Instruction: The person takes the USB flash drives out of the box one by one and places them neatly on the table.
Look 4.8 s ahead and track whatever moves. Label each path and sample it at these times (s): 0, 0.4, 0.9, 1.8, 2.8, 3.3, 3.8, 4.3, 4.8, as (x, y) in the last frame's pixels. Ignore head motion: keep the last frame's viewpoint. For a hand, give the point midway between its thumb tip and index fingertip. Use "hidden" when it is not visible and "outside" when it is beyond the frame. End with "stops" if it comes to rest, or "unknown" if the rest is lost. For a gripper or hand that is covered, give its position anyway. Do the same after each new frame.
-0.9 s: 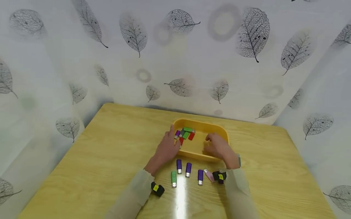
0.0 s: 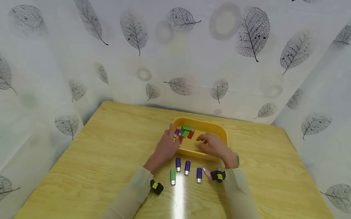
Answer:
red USB flash drive: (191, 134) (191, 134) (191, 135) (191, 137) (192, 139) (193, 141) (200, 142) stops
right hand: (198, 144) (187, 144) (183, 142) (189, 140) (191, 142) (193, 144) (198, 146) stops

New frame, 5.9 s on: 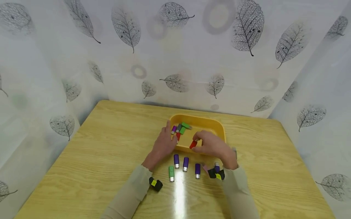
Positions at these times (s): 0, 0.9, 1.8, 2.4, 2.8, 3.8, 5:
red USB flash drive: (193, 144) (183, 152) (181, 166) stops
right hand: (193, 147) (182, 156) (180, 170) (179, 170) (179, 171) (180, 150) (182, 136)

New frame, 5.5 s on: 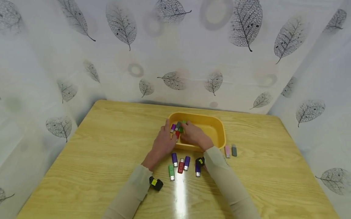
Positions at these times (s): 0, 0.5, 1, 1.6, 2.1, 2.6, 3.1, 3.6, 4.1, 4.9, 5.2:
green USB flash drive: (182, 130) (182, 130) (184, 132) (186, 134) (190, 134) (193, 136) (197, 136) stops
right hand: (181, 130) (181, 133) (182, 134) (185, 135) (188, 136) (190, 139) (194, 139) stops

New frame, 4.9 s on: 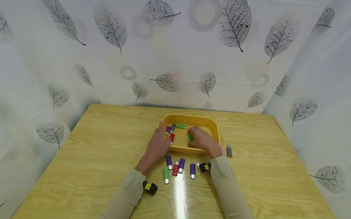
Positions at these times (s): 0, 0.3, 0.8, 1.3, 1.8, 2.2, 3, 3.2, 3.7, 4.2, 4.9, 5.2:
green USB flash drive: (191, 137) (191, 137) (190, 137) (190, 137) (191, 138) (190, 138) (198, 140) (203, 145) (205, 157) (205, 170) hidden hidden
right hand: (187, 139) (187, 140) (187, 140) (187, 140) (187, 140) (187, 139) (195, 141) (200, 146) (202, 160) (204, 173) (206, 175) (203, 170)

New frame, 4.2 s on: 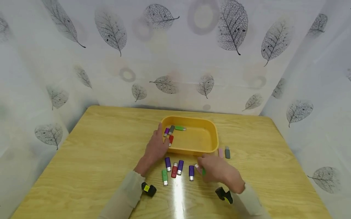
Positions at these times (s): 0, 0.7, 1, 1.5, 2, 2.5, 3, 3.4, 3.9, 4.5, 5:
right hand: (203, 174) (205, 176) (202, 171) (204, 171) (202, 168) (196, 162) (192, 150) (185, 144) (182, 146) stops

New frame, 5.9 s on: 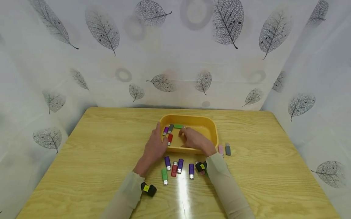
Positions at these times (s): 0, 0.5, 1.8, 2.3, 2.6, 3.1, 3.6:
red USB flash drive: (170, 139) (170, 139) (176, 141) (177, 144) (181, 142) (182, 140) (185, 135)

